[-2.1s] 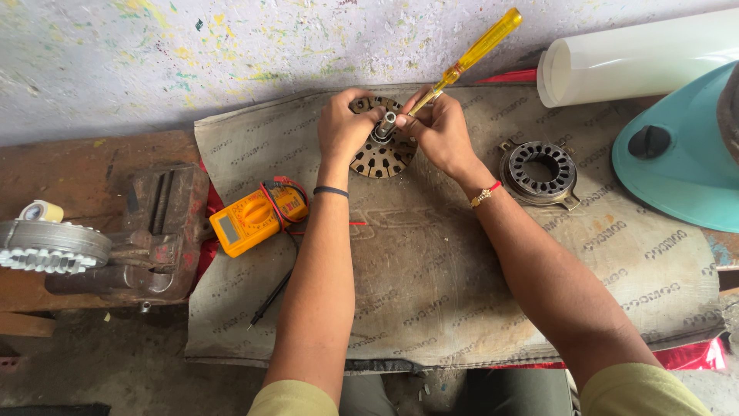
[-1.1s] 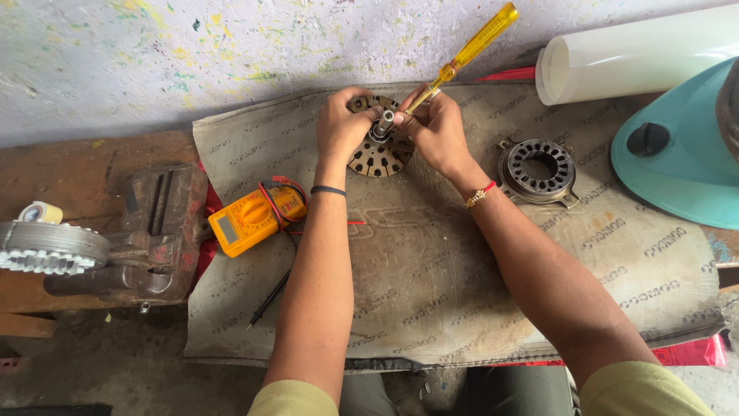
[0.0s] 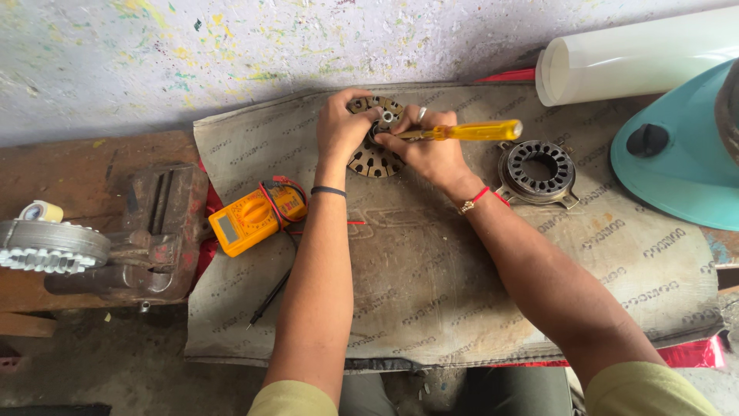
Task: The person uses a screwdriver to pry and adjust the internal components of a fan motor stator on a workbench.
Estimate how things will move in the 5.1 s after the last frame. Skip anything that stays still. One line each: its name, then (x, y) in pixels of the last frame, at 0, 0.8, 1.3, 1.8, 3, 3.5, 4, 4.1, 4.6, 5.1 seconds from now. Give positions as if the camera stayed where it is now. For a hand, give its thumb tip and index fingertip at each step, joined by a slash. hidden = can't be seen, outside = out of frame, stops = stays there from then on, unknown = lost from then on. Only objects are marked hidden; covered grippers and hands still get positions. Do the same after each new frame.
round slotted metal fan stator with shaft: (380, 136) (381, 136) (381, 136) (381, 137) (423, 96) (429, 92) (400, 74) (374, 74) (381, 89) (392, 102)
yellow-handled screwdriver: (445, 133) (460, 110) (496, 86) (418, 120) hidden (423, 130) (423, 130) (423, 130) (430, 121) (478, 57)
left hand: (379, 109)/(369, 96) (380, 109)/(371, 97) (379, 108)/(367, 94) (371, 102)/(361, 123) (396, 87)/(395, 69) (451, 146)/(399, 59) (412, 97)/(408, 72) (404, 94)/(370, 60) (405, 127)/(336, 56) (409, 143)/(363, 56)
right hand: (378, 138)/(399, 137) (389, 132)/(408, 129) (437, 106)/(441, 102) (428, 131)/(433, 117) (446, 80)/(417, 83) (448, 75)/(418, 80) (422, 82)/(421, 113) (424, 78)/(415, 100) (436, 125)/(444, 126) (449, 73)/(456, 83)

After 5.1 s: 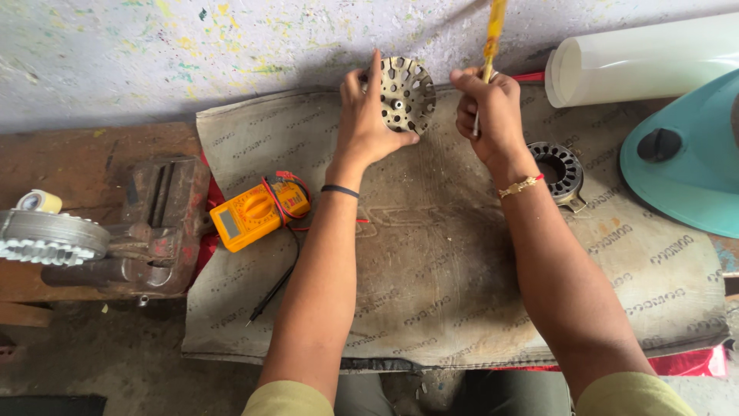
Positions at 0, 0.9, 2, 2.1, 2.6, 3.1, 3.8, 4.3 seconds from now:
round slotted metal fan stator with shaft: (400, 99) (398, 107) (400, 106) (400, 107) (396, 108) (399, 107) (401, 107) (403, 118)
yellow-handled screwdriver: (490, 55) (506, 71) (501, 63) (513, 64) (492, 62) (502, 58) (514, 59) (509, 41)
left hand: (414, 141)/(371, 52) (388, 74)/(375, 98) (394, 77)/(386, 88) (393, 79)/(384, 90) (393, 79)/(383, 92) (394, 80)/(385, 92) (394, 81)/(388, 91) (408, 97)/(401, 97)
right hand: (458, 71)/(465, 81) (441, 84)/(441, 81) (434, 85)/(441, 89) (443, 74)/(448, 82) (428, 86)/(435, 89) (436, 78)/(442, 83) (444, 76)/(449, 82) (447, 72)/(452, 73)

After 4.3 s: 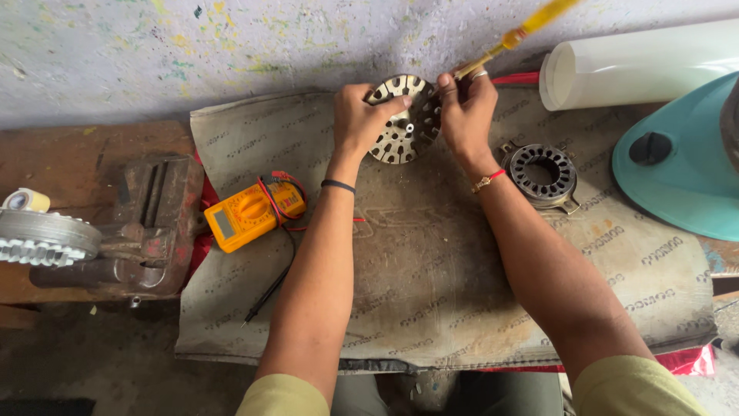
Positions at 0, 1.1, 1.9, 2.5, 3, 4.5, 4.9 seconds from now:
yellow-handled screwdriver: (506, 44) (492, 65) (500, 58) (498, 56) (514, 55) (518, 47) (506, 41)
left hand: (406, 98)/(398, 98) (404, 98)/(396, 99) (396, 84)/(393, 72) (400, 79)/(396, 66) (398, 84)/(396, 68) stops
right hand: (444, 74)/(449, 75) (429, 96)/(433, 96) (431, 82)/(435, 87) (432, 83)/(435, 86) (442, 76)/(445, 78) stops

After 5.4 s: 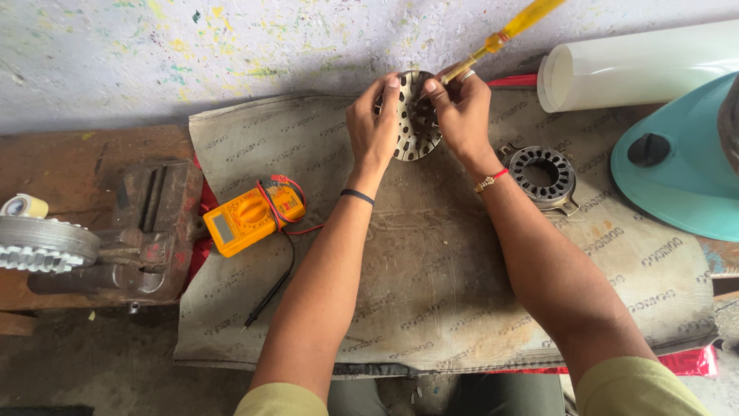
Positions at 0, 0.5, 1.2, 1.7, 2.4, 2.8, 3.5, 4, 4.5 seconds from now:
yellow-handled screwdriver: (492, 45) (486, 46) (486, 48) (493, 43) (472, 39) (479, 45) (472, 45) (466, 41) (464, 37)
right hand: (431, 82)/(436, 82) (423, 84)/(428, 85) (422, 85)/(428, 85) (422, 70)/(425, 71) (418, 79)/(423, 78) (419, 81)/(422, 84) (417, 86)/(419, 86) stops

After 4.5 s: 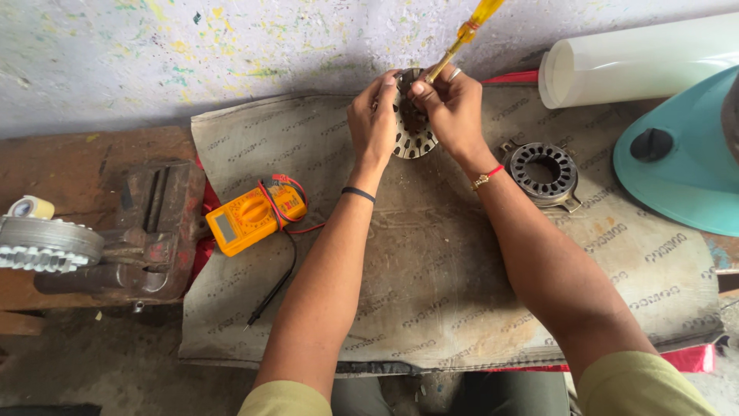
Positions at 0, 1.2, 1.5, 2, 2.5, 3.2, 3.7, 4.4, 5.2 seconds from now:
yellow-handled screwdriver: (464, 36) (530, 69) (543, 53) (477, 61) (467, 55) (465, 57) (465, 53) (473, 52) (490, 60)
left hand: (389, 80)/(396, 73) (409, 97)/(392, 102) (395, 93)/(386, 114) (381, 87)/(387, 86) stops
right hand: (415, 85)/(418, 84) (467, 62)/(463, 65) (467, 59)/(465, 68) (414, 88)/(417, 91) (418, 92)/(421, 94) (417, 93)/(420, 97) (419, 91)/(423, 94) (419, 87)/(422, 91) (422, 80)/(423, 86)

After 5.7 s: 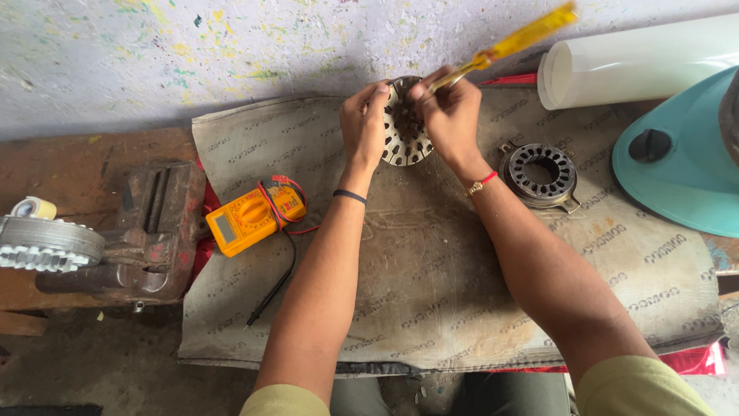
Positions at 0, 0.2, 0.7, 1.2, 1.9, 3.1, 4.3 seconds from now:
yellow-handled screwdriver: (483, 61) (488, 58) (499, 58) (482, 71) (479, 65) (481, 67) (475, 72)
left hand: (383, 88)/(389, 83) (381, 99)/(390, 80) (400, 93)/(396, 89) (389, 87)/(392, 83) stops
right hand: (415, 87)/(419, 93) (423, 83)/(426, 88) (430, 84)/(432, 87) (417, 91)/(422, 92) (413, 95)/(418, 96) (419, 97)/(425, 100) (412, 105)/(416, 107)

